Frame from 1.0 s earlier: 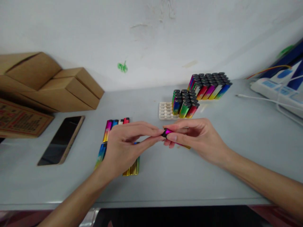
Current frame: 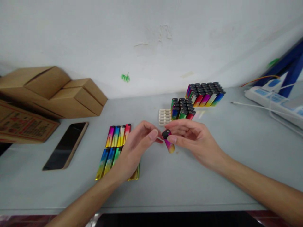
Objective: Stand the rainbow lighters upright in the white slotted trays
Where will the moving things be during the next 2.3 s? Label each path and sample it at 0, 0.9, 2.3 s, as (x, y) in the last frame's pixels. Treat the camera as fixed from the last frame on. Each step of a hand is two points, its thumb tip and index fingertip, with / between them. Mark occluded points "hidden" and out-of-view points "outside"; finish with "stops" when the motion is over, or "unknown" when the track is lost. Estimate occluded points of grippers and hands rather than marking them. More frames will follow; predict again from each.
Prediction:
magenta and gold rainbow lighter: (169, 141) (151, 143) (146, 135)
left hand: (157, 132)/(161, 137) (158, 130)/(152, 151) (154, 131)/(147, 143)
right hand: (169, 141)/(167, 127) (169, 129)/(165, 125) (168, 130)/(165, 132)

